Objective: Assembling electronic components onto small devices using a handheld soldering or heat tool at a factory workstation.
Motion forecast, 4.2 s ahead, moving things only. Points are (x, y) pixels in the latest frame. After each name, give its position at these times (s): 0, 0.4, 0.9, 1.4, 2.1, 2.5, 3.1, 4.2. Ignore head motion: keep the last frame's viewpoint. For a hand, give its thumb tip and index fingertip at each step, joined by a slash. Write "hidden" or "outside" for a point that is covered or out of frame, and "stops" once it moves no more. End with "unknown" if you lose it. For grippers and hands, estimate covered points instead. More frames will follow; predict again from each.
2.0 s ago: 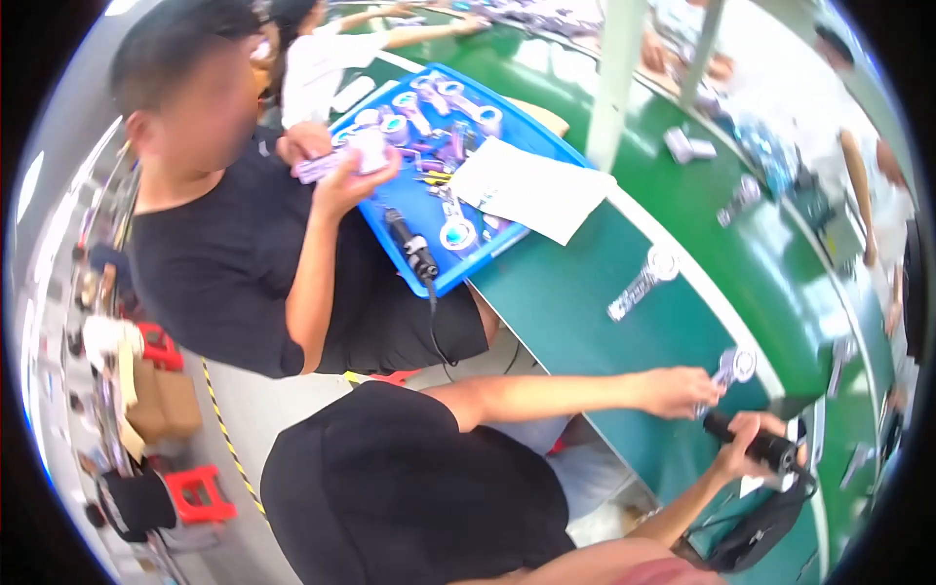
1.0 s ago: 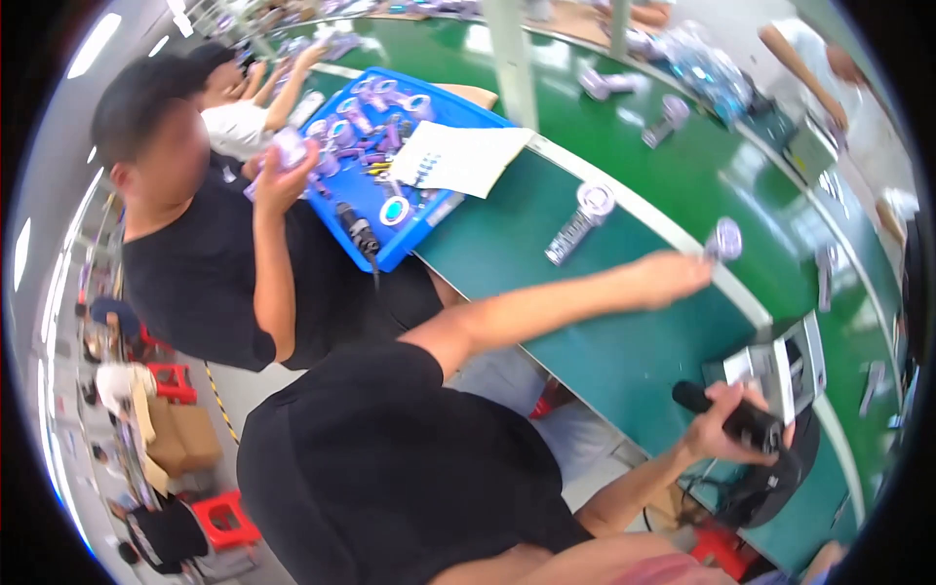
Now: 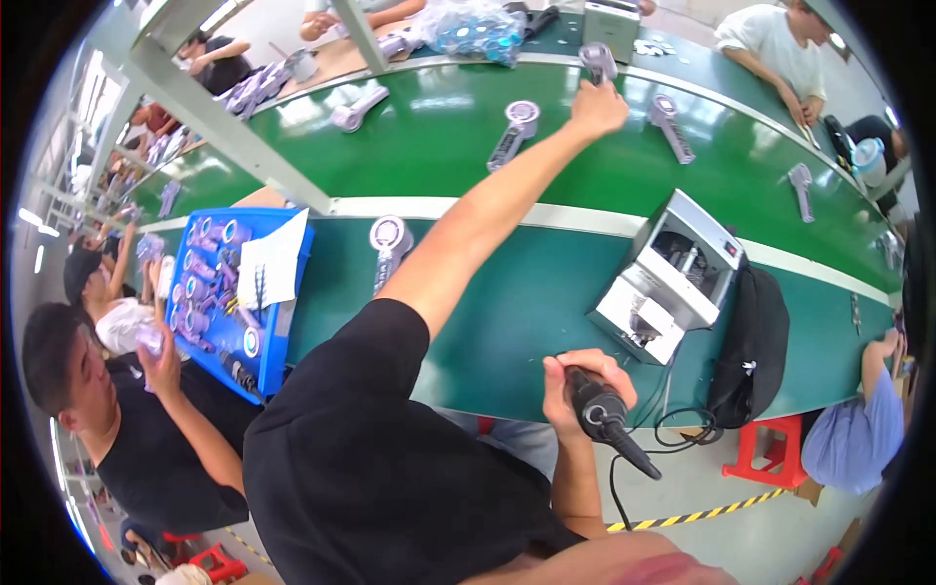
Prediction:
black corded electric screwdriver: (595, 405) (588, 402) (612, 351) (658, 384) (732, 298) (738, 269) (613, 269) (730, 295)
purple handheld fan body: (597, 66) (604, 91) (428, 232) (411, 315) (434, 308) (439, 300) (443, 296) (441, 304)
purple handheld fan body: (670, 126) (628, 99) (458, 252) (458, 335) (485, 321) (492, 304) (502, 302) (493, 308)
left hand: (618, 99)/(610, 94) (654, 140)/(623, 111) (522, 253)/(503, 235) (510, 351)/(499, 324) (500, 370)/(507, 327) (509, 358)/(520, 323) stops
right hand: (542, 360)/(612, 362) (541, 354)/(600, 363) (602, 357)/(649, 298) (671, 359)/(703, 340) (814, 319)/(780, 213) (819, 231)/(760, 194) (711, 276)/(641, 200) (815, 322)/(768, 223)

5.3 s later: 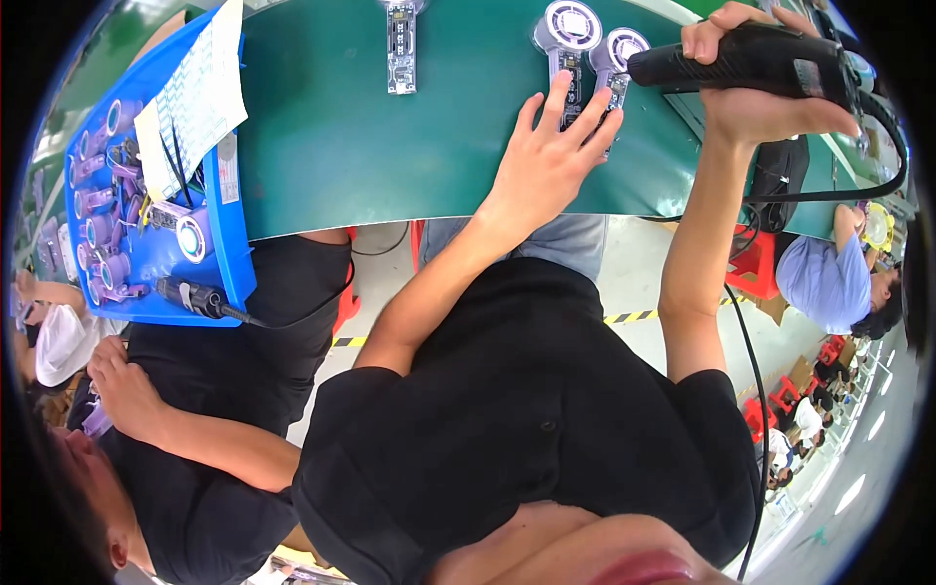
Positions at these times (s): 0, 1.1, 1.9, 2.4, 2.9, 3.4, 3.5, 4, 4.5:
black corded electric screwdriver: (743, 64) (807, 113) (820, 125) (757, 73) (698, 13) (688, 20) (699, 28) (823, 124) (815, 108)
left hand: (597, 155)/(619, 116) (591, 153)/(612, 113) (591, 158)/(608, 108) (595, 158)/(601, 103) (596, 161)/(597, 105) (598, 157)/(595, 101) (597, 156)/(591, 100) (592, 155)/(597, 104) (606, 145)/(602, 105)
right hand: (816, 98)/(782, 8) (901, 245)/(839, 77) (892, 187)/(841, 87) (855, 161)/(802, 33) (796, 54)/outside (783, 83)/outside (794, 86)/outside (890, 183)/(839, 87) (888, 164)/(843, 98)

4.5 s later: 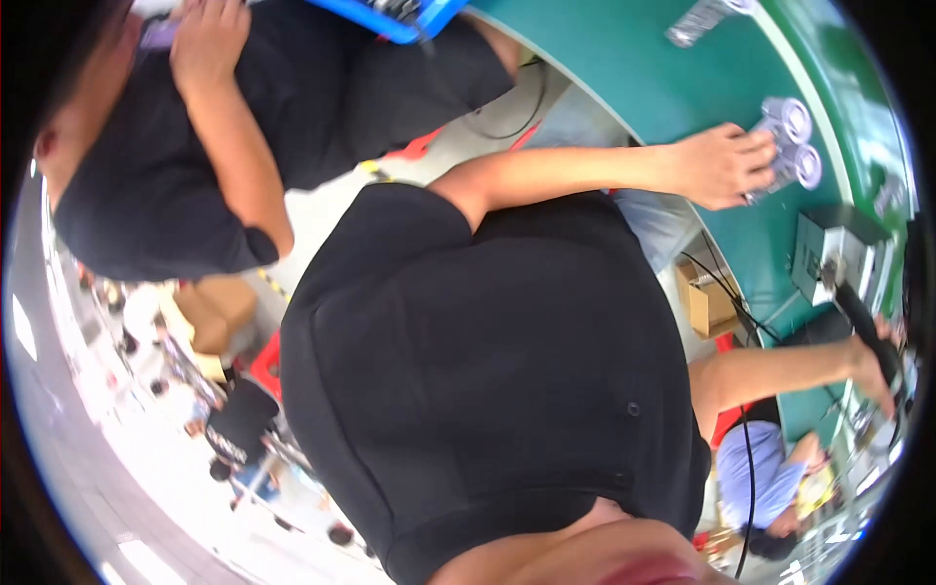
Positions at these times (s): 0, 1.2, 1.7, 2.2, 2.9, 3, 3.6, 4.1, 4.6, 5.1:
black corded electric screwdriver: (869, 331) (870, 320) (864, 272) (860, 169) (847, 140) (845, 149) (872, 328) (869, 309) (852, 249) (852, 247)
purple handheld fan body: (775, 126) (796, 144) (795, 138) (797, 133) (797, 136) (798, 135) (799, 116) stops
purple handheld fan body: (787, 171) (801, 184) (800, 179) (799, 178) (795, 179) (793, 182) (809, 156) stops
left hand: (743, 200)/(765, 174) (732, 193)/(762, 172) (732, 194)/(763, 172) (733, 197)/(766, 175) (735, 209)/(766, 177) (744, 215)/(766, 171) (766, 179)/(784, 140) (748, 185)/(773, 169) (748, 179)/(768, 176) (748, 179)/(770, 176)
right hand: (883, 416)/(891, 344) (888, 395)/(898, 314) (890, 367)/(898, 269) (899, 253)/(886, 162) (875, 194)/(851, 108) (870, 200)/(847, 116) (885, 397)/(895, 323) (892, 375)/(895, 303) (875, 321)/(877, 229) (873, 319)/(873, 225)

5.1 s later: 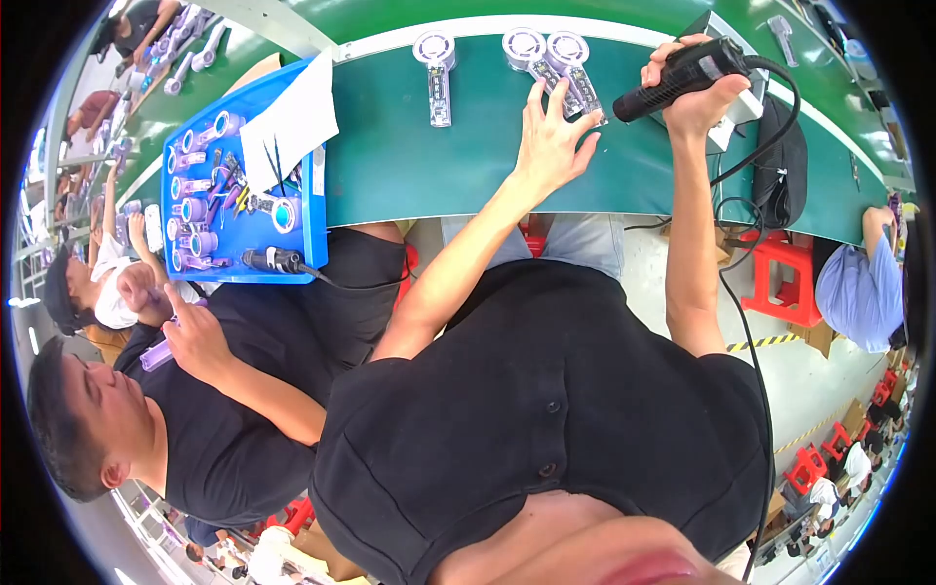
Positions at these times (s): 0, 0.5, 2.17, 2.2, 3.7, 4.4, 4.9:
black corded electric screwdriver: (679, 80) (679, 81) (720, 92) (712, 90) (704, 153) (780, 99) (754, 83)
purple handheld fan body: hidden hidden hidden hidden outside (396, 82) (399, 95)
right hand: (752, 93)/(676, 38) (749, 96)/(675, 37) (804, 119)/(733, 48) (798, 122)/(725, 47) (703, 165)/(708, 116) (826, 112)/(788, 61) (816, 74)/(767, 41)

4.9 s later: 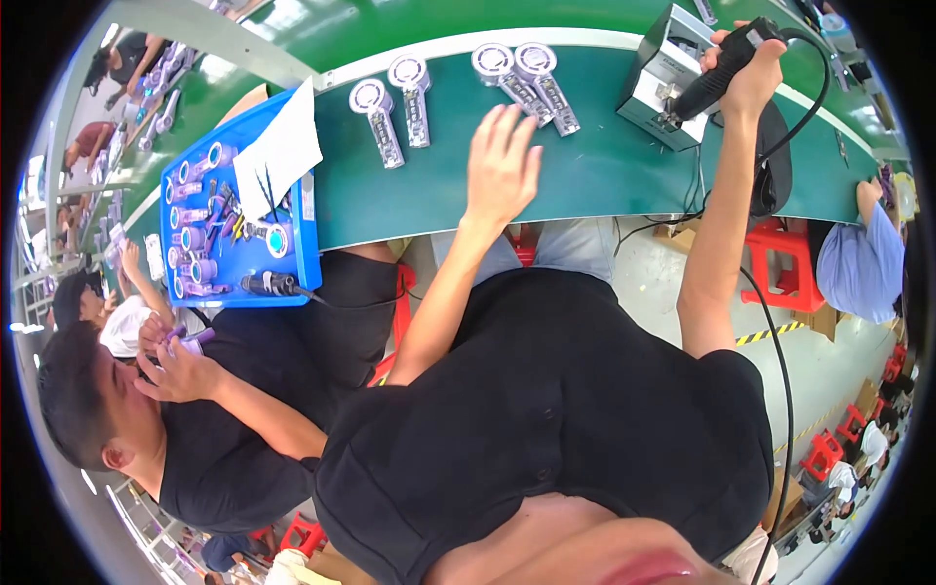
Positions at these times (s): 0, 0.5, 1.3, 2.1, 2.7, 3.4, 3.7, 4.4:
black corded electric screwdriver: (722, 70) (638, 84) (602, 96) (729, 72) (626, 58) (614, 60) (602, 58) (662, 73)
left hand: (537, 150)/(531, 120) (566, 150)/(571, 119) (565, 151)/(569, 124) (546, 136)/(543, 103) unknown
right hand: (783, 49)/(733, 25) (708, 84)/(638, 39) (623, 120)/(587, 67) (790, 54)/(741, 31) (708, 57)/(627, 14) (684, 50)/(617, 17) (646, 50)/(595, 24) (726, 79)/(660, 34)

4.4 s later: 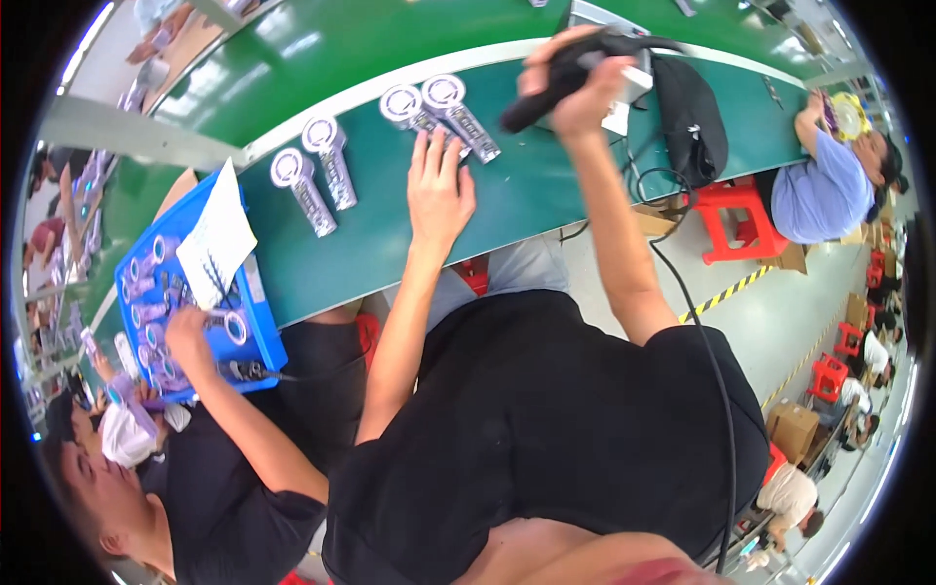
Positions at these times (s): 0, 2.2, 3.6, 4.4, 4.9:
black corded electric screwdriver: (567, 80) (511, 94) (531, 126) (630, 160) (640, 146)
purple handheld fan body: (420, 120) hidden (424, 118) (326, 38) (326, 38)
purple handheld fan body: (458, 116) (458, 116) (449, 119) (352, 26) (352, 26)
purple handheld fan body: hidden (388, 19) (388, 19) outside (453, 84)
right hand: (637, 71)/(559, 37) (593, 71)/(505, 50) (600, 142)/(525, 80) (609, 177)/(645, 134) (608, 115)/(661, 109)

